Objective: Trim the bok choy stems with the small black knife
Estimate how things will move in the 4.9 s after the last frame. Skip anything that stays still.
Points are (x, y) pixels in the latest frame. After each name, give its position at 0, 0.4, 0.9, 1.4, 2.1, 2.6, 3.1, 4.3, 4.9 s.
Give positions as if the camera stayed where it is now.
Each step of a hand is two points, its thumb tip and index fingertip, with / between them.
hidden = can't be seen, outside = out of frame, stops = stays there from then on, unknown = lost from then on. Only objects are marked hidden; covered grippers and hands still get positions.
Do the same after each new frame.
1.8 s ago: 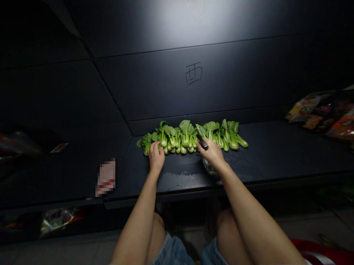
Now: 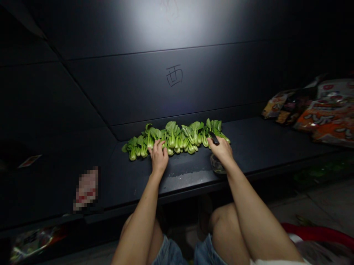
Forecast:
clear spray bottle with black nozzle: (217, 160) (220, 161) (213, 160) (208, 162) (192, 164) (182, 166) (175, 167) (158, 170) (153, 170)
left hand: (165, 148)/(166, 142) (165, 148)/(166, 142) (164, 149)/(166, 142) (163, 149)/(164, 142) (155, 150)/(156, 144) (150, 152)/(150, 145) (146, 154)/(146, 147) (126, 159)/(126, 153) (123, 160)/(123, 154)
right hand: (209, 139)/(210, 142) (213, 138)/(215, 141) (205, 139)/(206, 143) (196, 142)/(198, 146) (178, 148)/(181, 148) (169, 153)/(171, 151) (161, 154)/(165, 152) (142, 160)/(146, 158) (136, 163)/(141, 159)

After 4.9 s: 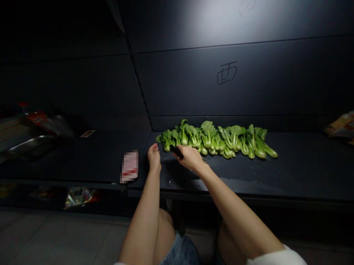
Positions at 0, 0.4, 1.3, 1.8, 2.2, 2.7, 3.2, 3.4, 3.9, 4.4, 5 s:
clear spray bottle with black nozzle: (188, 165) (187, 166) (201, 166) (213, 165) (221, 166) (224, 166) (228, 167) (230, 167) (241, 168) (252, 168) (260, 168)
left hand: (157, 149)/(156, 143) (157, 148)/(157, 143) (163, 145)/(165, 140) (179, 144)/(180, 139) (185, 145)/(187, 139) (185, 144)/(186, 142) (193, 145)/(191, 137) (193, 147)/(191, 138) (196, 147)/(194, 138) (200, 147)/(198, 138) (212, 147)/(210, 139)
right hand: (174, 154)/(177, 151) (173, 156)/(175, 154) (190, 151)/(192, 150) (201, 147)/(204, 148) (209, 147)/(210, 148) (212, 146)/(213, 147) (217, 146)/(218, 147) (218, 147)/(218, 148) (230, 147)/(230, 149) (240, 146)/(240, 149) (249, 145)/(249, 149)

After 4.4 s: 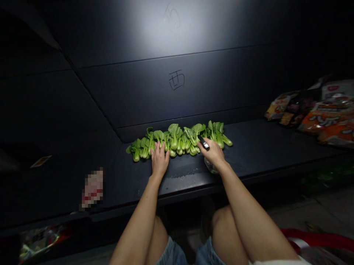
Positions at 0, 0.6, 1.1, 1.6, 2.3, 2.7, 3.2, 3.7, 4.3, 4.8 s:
clear spray bottle with black nozzle: (210, 160) (216, 159) (221, 159) (227, 157) (228, 157) (229, 159) (229, 161) (223, 162) (217, 163) (214, 162)
left hand: (168, 151)/(165, 142) (178, 149)/(176, 141) (195, 148)/(193, 138) (200, 146)/(202, 138) (212, 149)/(203, 138) (210, 148)/(204, 137) (196, 145)/(193, 138) (187, 146)/(184, 139) (179, 149)/(175, 143) (176, 151)/(172, 144)
right hand: (199, 143)/(200, 145) (205, 141)/(206, 144) (210, 140)/(211, 144) (220, 138)/(218, 139) (221, 137)/(220, 139) (222, 138)/(221, 141) (221, 140)/(221, 143) (213, 141)/(214, 145) (205, 143)/(207, 147) (202, 143)/(204, 146)

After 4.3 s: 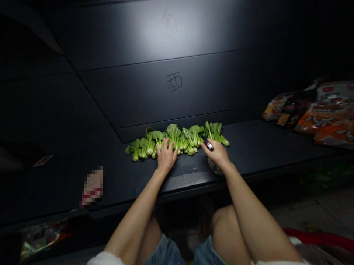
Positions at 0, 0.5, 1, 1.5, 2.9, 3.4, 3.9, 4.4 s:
clear spray bottle with black nozzle: (213, 162) (210, 162) (203, 162) (197, 163) (183, 165) (180, 166) (176, 167) (170, 167)
left hand: (176, 149)/(173, 143) (174, 151)/(170, 144) (169, 151)/(165, 144) (162, 153)/(159, 146) (153, 155)/(149, 149) (151, 155)/(147, 149) (149, 156)/(144, 150) (145, 158)/(141, 152)
right hand: (202, 143)/(204, 147) (199, 143)/(201, 146) (191, 145)/(194, 148) (184, 147)/(186, 148) (171, 149)/(174, 150) (167, 151)/(170, 152) (163, 153)/(167, 153) (157, 154)/(160, 153)

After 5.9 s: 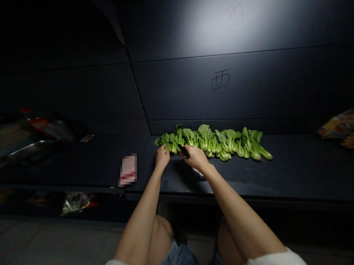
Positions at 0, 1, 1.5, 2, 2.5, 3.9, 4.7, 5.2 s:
clear spray bottle with black nozzle: (192, 166) (187, 167) (195, 168) (201, 166) (208, 165) (216, 167) (217, 167) (223, 169)
left hand: (166, 150)/(166, 145) (159, 151)/(160, 144) (163, 150)/(163, 143) (174, 147)/(172, 141) (181, 149)/(180, 144) (186, 145)/(184, 140) (188, 148)/(191, 141) (188, 145)/(187, 138)
right hand: (181, 153)/(183, 151) (175, 155)/(177, 154) (183, 153)/(185, 152) (192, 150)/(193, 151) (198, 148)/(199, 148) (205, 150)/(205, 150) (205, 151)/(205, 149) (209, 151)/(210, 151)

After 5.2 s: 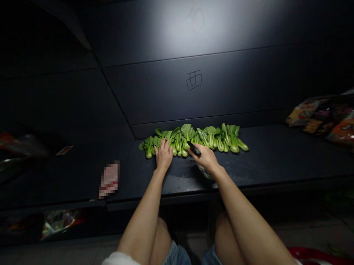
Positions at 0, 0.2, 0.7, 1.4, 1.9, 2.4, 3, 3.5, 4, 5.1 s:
clear spray bottle with black nozzle: (203, 166) (205, 166) (212, 165) (220, 165) (225, 165) (228, 165) (236, 166) (241, 166) (242, 167) (239, 169)
left hand: (171, 147)/(170, 140) (172, 146)/(172, 139) (174, 146)/(174, 139) (181, 147)/(181, 140) (188, 147)/(188, 140) (188, 148)/(188, 141) (194, 148)/(193, 141) unknown
right hand: (189, 150)/(191, 150) (192, 149)/(194, 150) (199, 148)/(200, 149) (209, 146)/(209, 148) (213, 145)/(214, 149) (217, 145)/(218, 149) (226, 144)/(227, 148) (233, 144)/(232, 147) (236, 144)/(235, 146) (227, 147)/(229, 150)

